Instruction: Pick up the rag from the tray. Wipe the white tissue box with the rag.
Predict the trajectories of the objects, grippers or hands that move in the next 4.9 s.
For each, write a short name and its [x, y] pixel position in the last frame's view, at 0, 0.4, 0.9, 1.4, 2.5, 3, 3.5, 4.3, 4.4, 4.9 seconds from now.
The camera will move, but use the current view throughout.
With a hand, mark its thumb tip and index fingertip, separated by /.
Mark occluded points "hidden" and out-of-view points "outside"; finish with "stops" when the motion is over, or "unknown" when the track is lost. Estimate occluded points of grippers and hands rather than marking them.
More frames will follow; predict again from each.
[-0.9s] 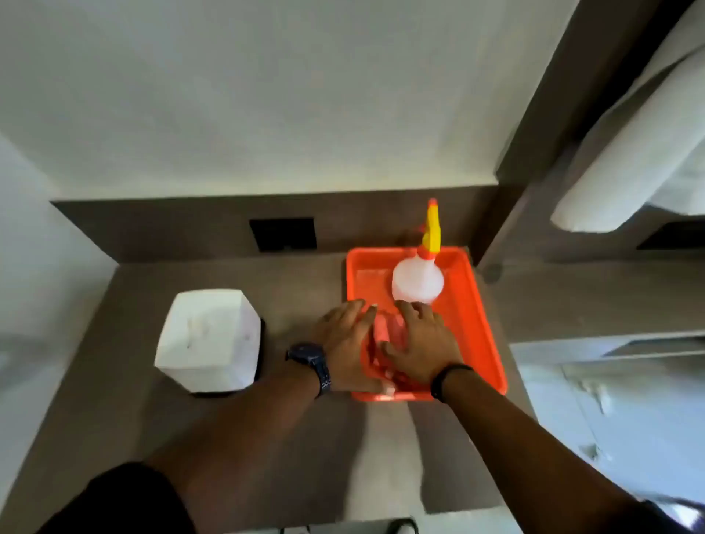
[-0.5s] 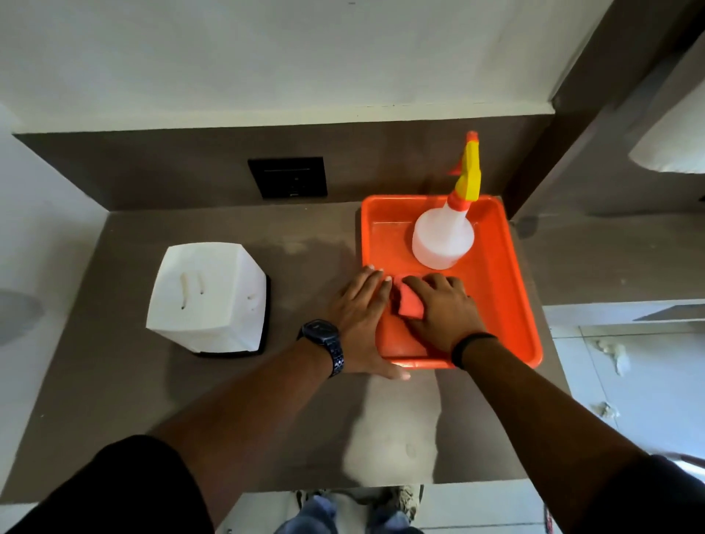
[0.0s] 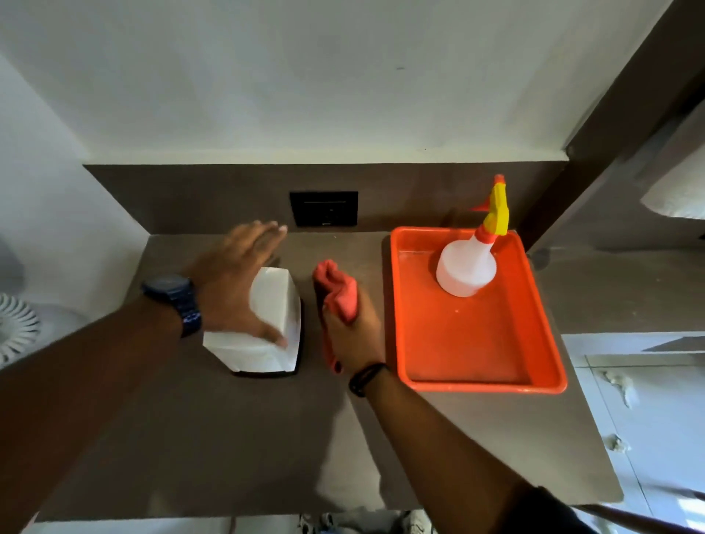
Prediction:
red-orange rag: [337, 295] [295, 314] [291, 291] [292, 296] [302, 293] [272, 267] [240, 297] [254, 280] [256, 289] [365, 295]
white tissue box: [262, 323] [255, 323] [257, 320] [257, 319] [260, 322] [241, 323] [226, 327] [241, 323] [240, 324] [270, 331]
left hand: [290, 341]/[283, 226] [261, 364]/[277, 261] [264, 363]/[277, 271] [263, 363]/[277, 275] [260, 364]/[275, 264] [237, 368]/[216, 252] [242, 345]/[216, 246] [261, 354]/[216, 244] [260, 356]/[218, 245] [263, 367]/[287, 262]
right hand: [330, 309]/[333, 274] [297, 299]/[302, 283] [291, 294]/[300, 265] [295, 297]/[305, 272] [294, 288]/[299, 272] [280, 254]/[278, 236] [210, 323]/[220, 295] [231, 300]/[242, 270] [233, 321]/[242, 280] [371, 270]/[376, 262]

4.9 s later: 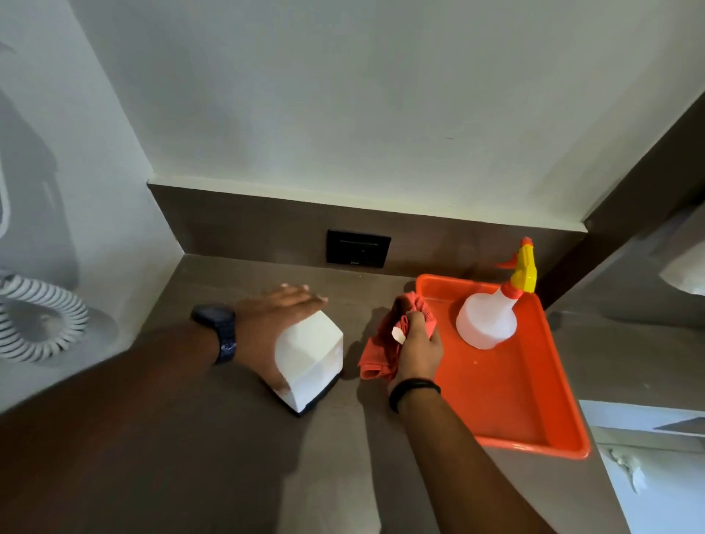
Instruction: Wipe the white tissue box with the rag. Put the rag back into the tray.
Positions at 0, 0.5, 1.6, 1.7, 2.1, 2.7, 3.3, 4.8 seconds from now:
red-orange rag: [393, 334] [403, 343] [334, 318] [336, 329] [333, 325] [335, 343] [333, 330] [447, 372]
white tissue box: [303, 358] [299, 353] [298, 354] [297, 355] [296, 354] [296, 356] [295, 355] [288, 352]
left hand: [295, 394]/[324, 293] [280, 403]/[316, 295] [314, 395]/[322, 289] [315, 394]/[321, 287] [313, 397]/[322, 288] [311, 398]/[324, 288] [312, 397]/[322, 289] [458, 434]/[446, 331]
right hand: [402, 310]/[406, 303] [414, 321]/[415, 309] [336, 309]/[333, 293] [333, 324]/[335, 306] [335, 320]/[332, 306] [333, 337]/[331, 319] [328, 326]/[328, 309] [430, 379]/[438, 347]

